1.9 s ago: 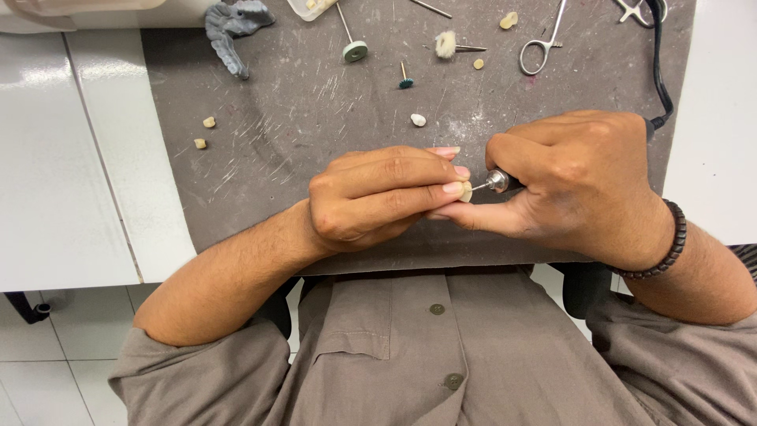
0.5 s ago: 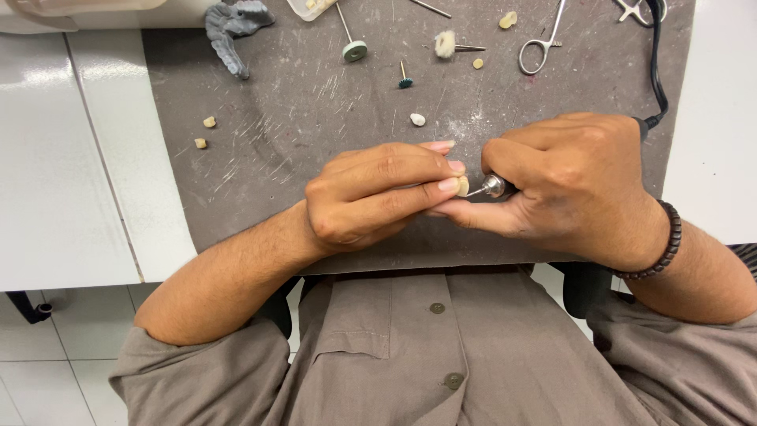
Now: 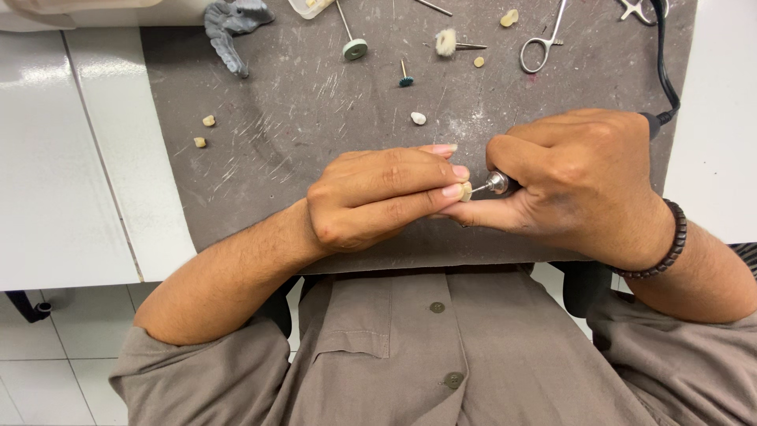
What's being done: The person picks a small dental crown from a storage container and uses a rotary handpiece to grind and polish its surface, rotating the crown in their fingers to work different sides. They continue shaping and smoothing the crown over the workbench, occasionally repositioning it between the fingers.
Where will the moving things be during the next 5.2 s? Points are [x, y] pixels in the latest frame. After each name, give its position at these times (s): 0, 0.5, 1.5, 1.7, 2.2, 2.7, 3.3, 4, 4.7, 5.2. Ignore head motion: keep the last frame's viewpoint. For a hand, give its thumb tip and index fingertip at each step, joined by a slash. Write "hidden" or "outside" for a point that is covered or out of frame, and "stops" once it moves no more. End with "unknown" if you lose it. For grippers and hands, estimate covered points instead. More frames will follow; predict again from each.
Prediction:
small ivory dental crown: [466, 191] [463, 185] [452, 154] [453, 154] [456, 181] [458, 182] [456, 166] [463, 157] stops
black corded rotary handpiece: [502, 183] [493, 189] [538, 200] [522, 215] [543, 244] [555, 232] [539, 217] [521, 162] [538, 203] [553, 190]
left hand: [445, 204]/[457, 184] [447, 187]/[454, 174] [440, 161]/[439, 132] [445, 157]/[440, 133] [435, 175]/[442, 167] [441, 178]/[448, 169] [446, 168]/[443, 145] [446, 168]/[441, 155] [443, 165]/[455, 126] [447, 167]/[456, 116]
right hand: [452, 202]/[531, 184] [445, 206]/[524, 186] [464, 164]/[468, 144] [469, 162]/[464, 146] [465, 196]/[476, 177] [473, 187]/[484, 169] [469, 175]/[470, 160] [451, 177]/[499, 145] [494, 166]/[466, 151] [487, 164]/[470, 149]

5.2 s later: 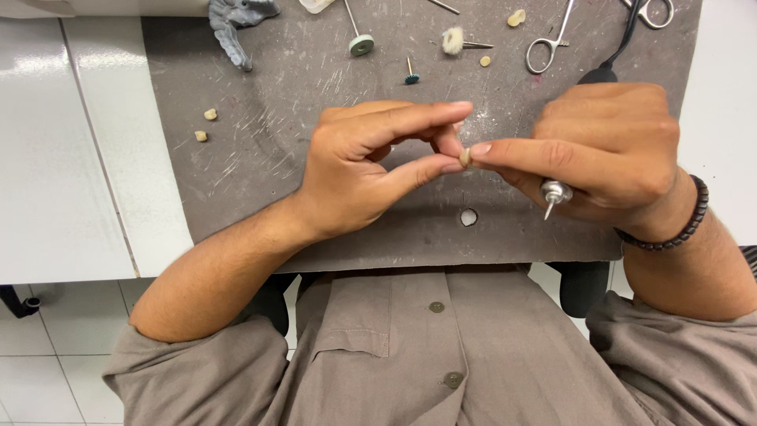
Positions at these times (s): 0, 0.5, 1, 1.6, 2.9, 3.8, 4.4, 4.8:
small ivory dental crown: [465, 157] [461, 148] [471, 164] [476, 174] stops
black corded rotary handpiece: [557, 191] [564, 176] [521, 157] [505, 169] [507, 165] [510, 161] stops
left hand: [452, 165]/[462, 114] [450, 163]/[455, 112] [457, 175]/[463, 131] [464, 185]/[472, 146] stops
right hand: [491, 164]/[476, 148] [480, 151]/[496, 130] [454, 207]/[533, 150] [443, 204]/[530, 164] [444, 200]/[532, 165] [446, 199]/[536, 166] [448, 197]/[540, 162] [449, 199]/[542, 163]

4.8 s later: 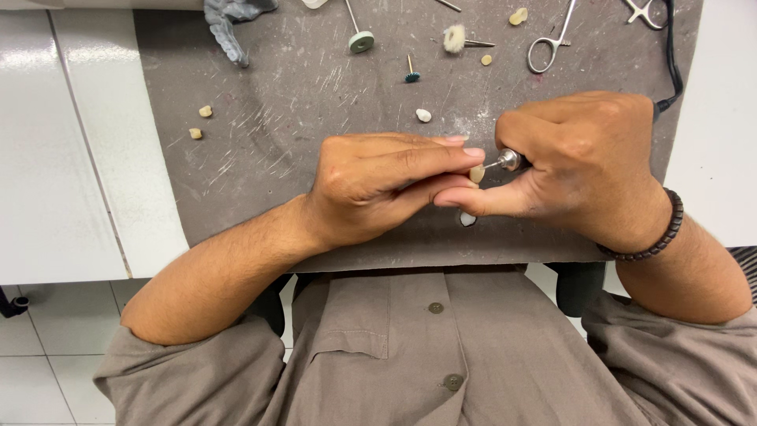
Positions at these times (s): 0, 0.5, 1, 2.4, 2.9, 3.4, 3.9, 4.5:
black corded rotary handpiece: [511, 159] [511, 174] [512, 173] [517, 166] [516, 166] [512, 171] [515, 165] [509, 179]
left hand: [464, 186]/[474, 149] [460, 182]/[472, 151] [459, 188]/[468, 159] [462, 193]/[473, 160] [464, 191]/[472, 159] [462, 191]/[469, 158] stops
right hand: [448, 199]/[543, 164] [443, 199]/[537, 171] [444, 201]/[541, 174] [448, 204]/[549, 171] [448, 205]/[549, 171] [449, 207]/[547, 173] [448, 203]/[549, 172] [440, 205]/[535, 178]

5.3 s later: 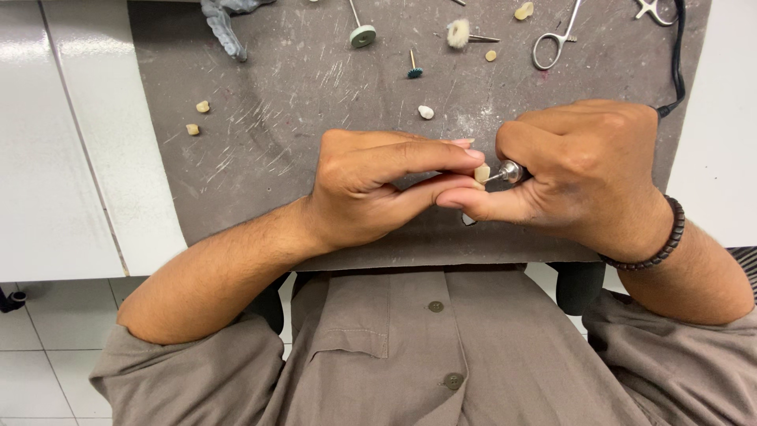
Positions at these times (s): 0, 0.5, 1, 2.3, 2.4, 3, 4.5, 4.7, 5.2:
left hand: [463, 183]/[471, 154] [465, 179]/[476, 146] [467, 186]/[478, 151] [466, 186]/[480, 150] [466, 185]/[480, 149] [468, 198]/[480, 164] [465, 183]/[477, 142] stops
right hand: [448, 201]/[541, 170] [455, 201]/[541, 166] [452, 200]/[551, 164] [451, 200]/[556, 166] [453, 203]/[552, 168] [446, 205]/[544, 174] [452, 206]/[542, 166] [452, 201]/[549, 165] [451, 202]/[553, 167]

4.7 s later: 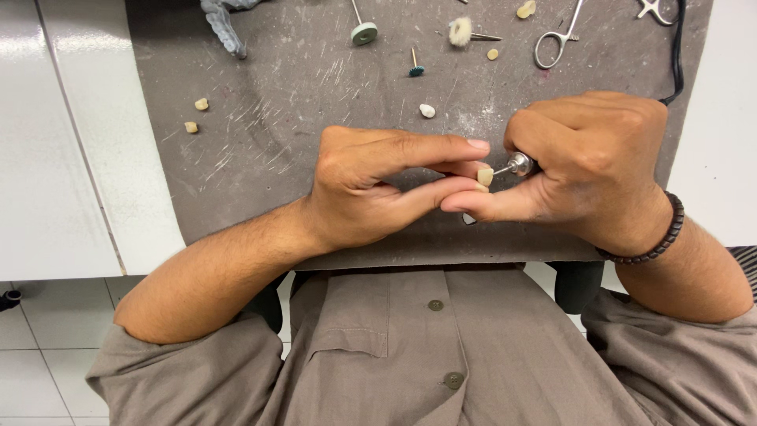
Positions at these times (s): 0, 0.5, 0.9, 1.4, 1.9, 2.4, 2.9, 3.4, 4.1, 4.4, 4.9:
left hand: [466, 183]/[479, 144] [467, 186]/[483, 149] [469, 190]/[481, 154] [467, 189]/[481, 153] [466, 187]/[476, 155] [465, 186]/[479, 156] [468, 184]/[478, 150] [470, 193]/[481, 160] [473, 193]/[486, 158] stops
right hand: [452, 200]/[550, 165] [451, 201]/[554, 167] [454, 203]/[556, 165] [454, 206]/[557, 170] [451, 206]/[545, 173] [442, 207]/[536, 172] [453, 201]/[554, 168] [455, 206]/[560, 169] stops

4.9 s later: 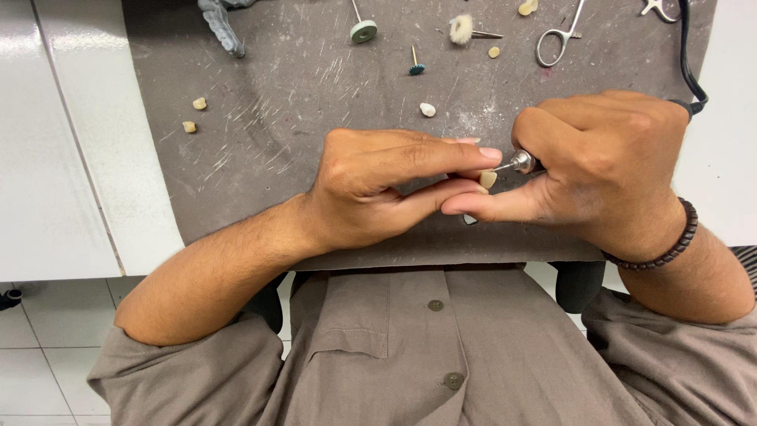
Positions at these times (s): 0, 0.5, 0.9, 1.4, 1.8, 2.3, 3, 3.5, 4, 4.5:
small ivory dental crown: [487, 179] [488, 178] [487, 180] [489, 182] [489, 183] [492, 187] [479, 147] [486, 166] [488, 178] [490, 180]
black corded rotary handpiece: [525, 161] [526, 165] [524, 167] [524, 174] [526, 170] [521, 174] [573, 180] [536, 161] [520, 171] [524, 164]
left hand: [473, 195]/[488, 155] [473, 193]/[491, 154] [474, 195]/[490, 156] [473, 194]/[491, 158] [477, 194]/[495, 156] [477, 195]/[490, 159] [459, 165]/[464, 136] [464, 176]/[467, 161] [467, 183]/[477, 167] [467, 185]/[472, 174]
right hand: [457, 203]/[564, 164] [460, 208]/[566, 169] [459, 209]/[569, 170] [454, 206]/[555, 173] [455, 208]/[560, 171] [457, 212]/[554, 174] [494, 145]/[503, 127] [458, 211]/[543, 150] [448, 211]/[546, 167] [454, 213]/[542, 162]

